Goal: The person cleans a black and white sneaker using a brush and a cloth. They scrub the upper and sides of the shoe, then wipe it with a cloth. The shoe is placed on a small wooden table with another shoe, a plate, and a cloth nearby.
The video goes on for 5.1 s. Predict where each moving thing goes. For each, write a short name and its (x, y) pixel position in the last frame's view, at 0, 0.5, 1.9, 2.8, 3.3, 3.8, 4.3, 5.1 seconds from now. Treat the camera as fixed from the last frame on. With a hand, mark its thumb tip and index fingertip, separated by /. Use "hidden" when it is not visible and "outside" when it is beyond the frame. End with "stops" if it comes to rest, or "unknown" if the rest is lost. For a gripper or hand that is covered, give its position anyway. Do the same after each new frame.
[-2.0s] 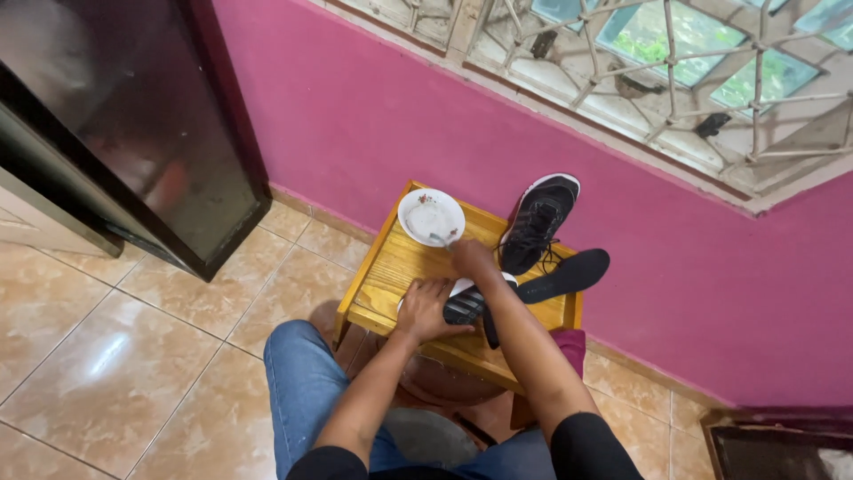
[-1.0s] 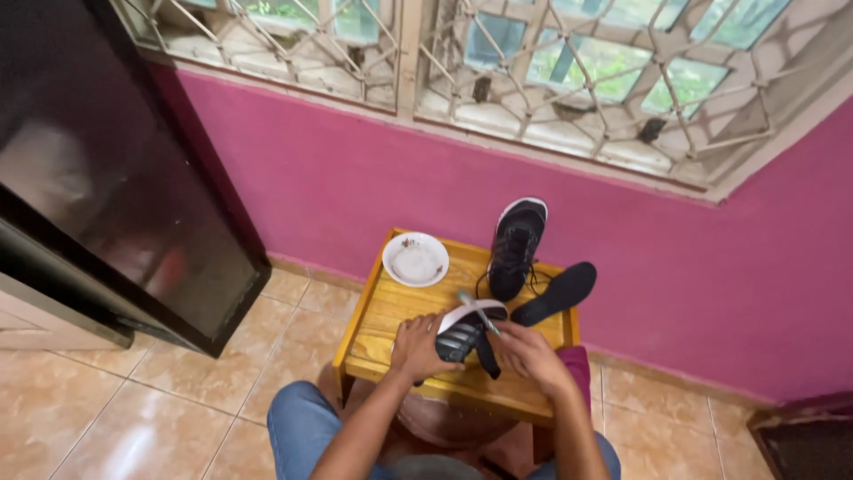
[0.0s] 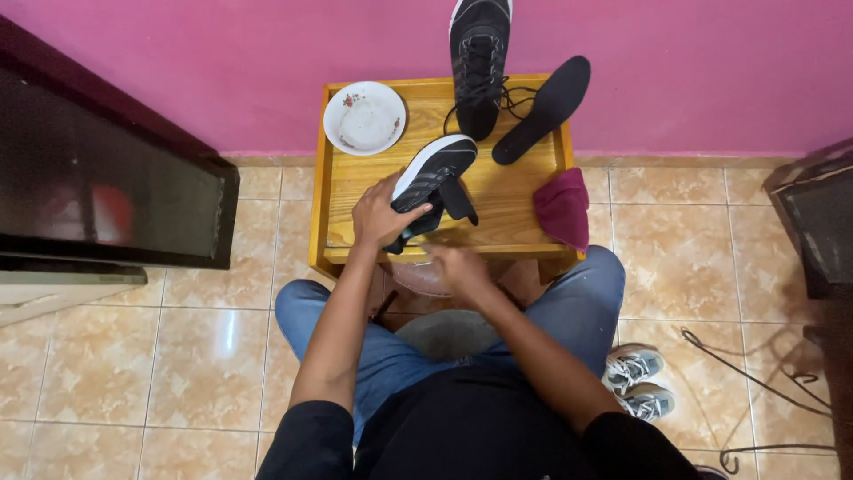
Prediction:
toothbrush: (421, 243) (412, 246) (421, 243) (417, 247) (431, 231) (433, 228) (435, 225) (454, 234)
right hand: (433, 262)/(430, 263) (418, 258)/(407, 256) (428, 250)/(427, 254) (428, 258)/(420, 258) (440, 240)/(427, 237) (445, 238)/(437, 237) (446, 234)/(433, 229) (477, 246)/(471, 252)

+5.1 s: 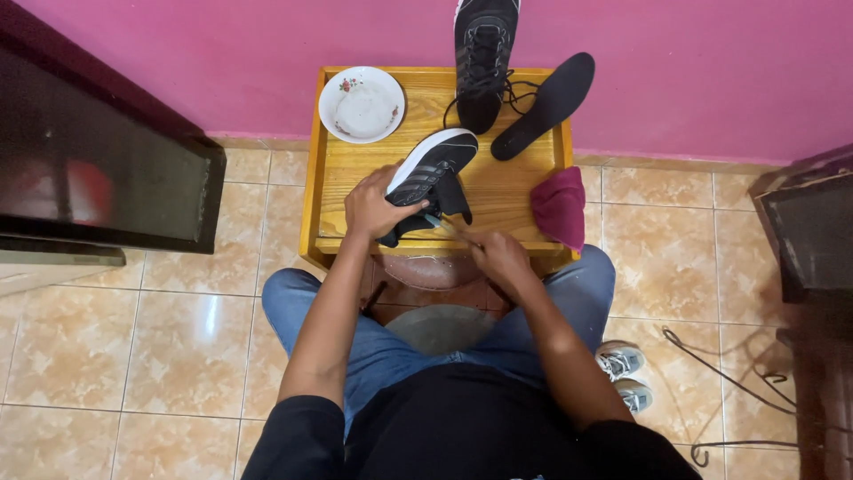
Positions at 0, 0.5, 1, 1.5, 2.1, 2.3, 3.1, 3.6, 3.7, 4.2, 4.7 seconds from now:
black and white sneaker: (426, 177) (426, 175) (425, 173) (428, 176) (424, 178) (422, 180) (419, 179) (420, 176) (420, 176) (417, 183) (435, 200)
toothbrush: (449, 228) (446, 226) (439, 228) (413, 237) (411, 244) (451, 213) (462, 198) (448, 202) (456, 188) (449, 191) (433, 204)
left hand: (427, 209)/(404, 163) (427, 207)/(403, 163) (424, 204)/(402, 161) (425, 207)/(403, 162) (424, 207)/(400, 162) (425, 209)/(400, 164) (421, 206)/(394, 162) (420, 205)/(394, 161) (420, 204)/(395, 161) (419, 195)/(397, 175) (420, 200)/(415, 214)
right hand: (472, 242)/(465, 248) (465, 246)/(456, 236) (459, 245)/(451, 236) (423, 250)/(411, 243) (423, 259)/(417, 256) (459, 231)/(456, 229) (474, 210)/(476, 212) (455, 219)/(466, 219) (451, 198)/(458, 189) (465, 212)/(462, 203) (445, 219)/(443, 217)

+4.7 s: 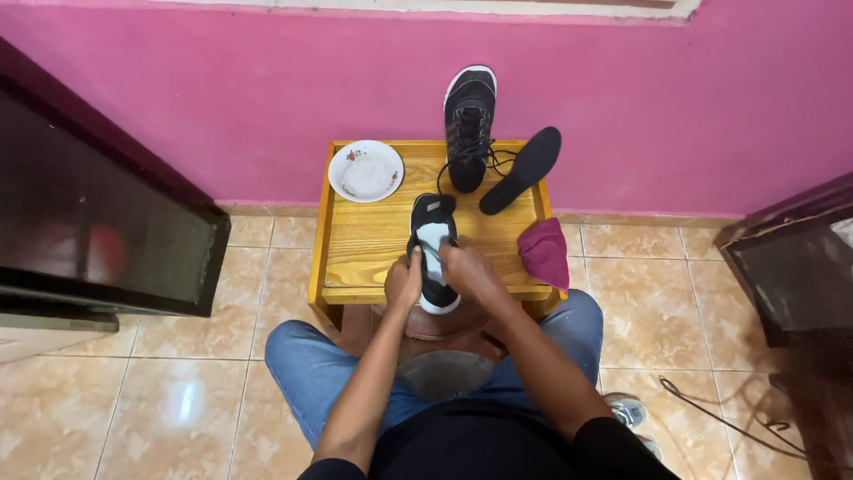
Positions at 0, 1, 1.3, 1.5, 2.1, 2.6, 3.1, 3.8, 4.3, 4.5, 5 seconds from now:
toothbrush: (432, 251) (441, 240) (436, 232) (443, 229) (437, 233) (448, 229) (447, 238) (447, 237) (444, 247) (442, 238) (460, 253)
left hand: (420, 247)/(414, 262) (434, 254)/(424, 269) (432, 253)/(423, 267) (433, 254)/(424, 268) stops
right hand: (442, 264)/(441, 262) (454, 237)/(456, 243) (439, 242)/(444, 248) (440, 249)/(451, 247) (437, 253)/(447, 251) (448, 246)/(453, 247) (452, 254)/(458, 255) (455, 252)/(460, 251) (452, 255)/(454, 255) (449, 255)/(454, 251) (464, 257)/(463, 255)

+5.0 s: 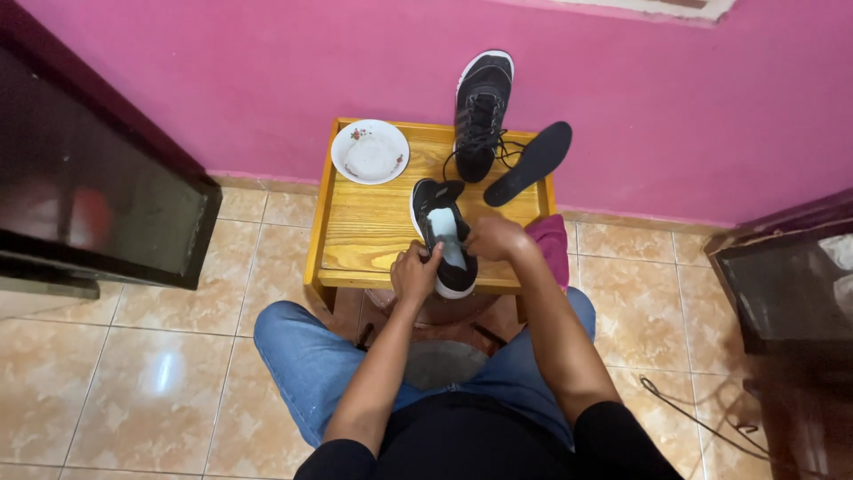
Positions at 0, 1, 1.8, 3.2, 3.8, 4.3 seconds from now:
black and white sneaker: (443, 236) (443, 236) (462, 243) (510, 198) (448, 196) (444, 190)
toothbrush: (462, 244) (453, 242) (475, 258) hidden hidden (510, 273)
left hand: (443, 244)/(426, 258) (435, 246)/(428, 252) (452, 254)/(437, 238) (453, 248)/(462, 206) (429, 272)/(392, 189) (423, 275)/(383, 177)
right hand: (468, 249)/(465, 247) (462, 251)/(462, 254) (482, 273)/(485, 279) (484, 288)/(497, 287) (492, 283)/(494, 290) (523, 287)/(512, 282)

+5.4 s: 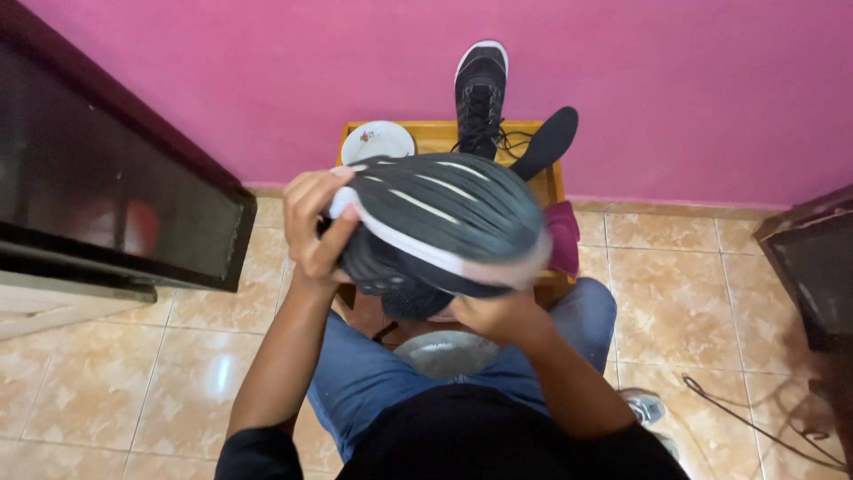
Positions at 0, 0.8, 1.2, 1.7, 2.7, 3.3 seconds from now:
black and white sneaker: (433, 229) (432, 216) (437, 207) (440, 199) (487, 215) (435, 196)
toothbrush: hidden (524, 192) (447, 261) (450, 268) hidden (456, 259)
left hand: (367, 265)/(364, 210) (417, 206)/(415, 215) (418, 220)/(411, 201) (430, 231)/(412, 196) (414, 279)/(436, 208) (429, 201)/(413, 189)
right hand: (464, 307)/(462, 294) (538, 227)/(534, 210) (455, 277)/(464, 284) (451, 275)/(457, 276) (470, 281)/(492, 298) (482, 275)/(472, 260)

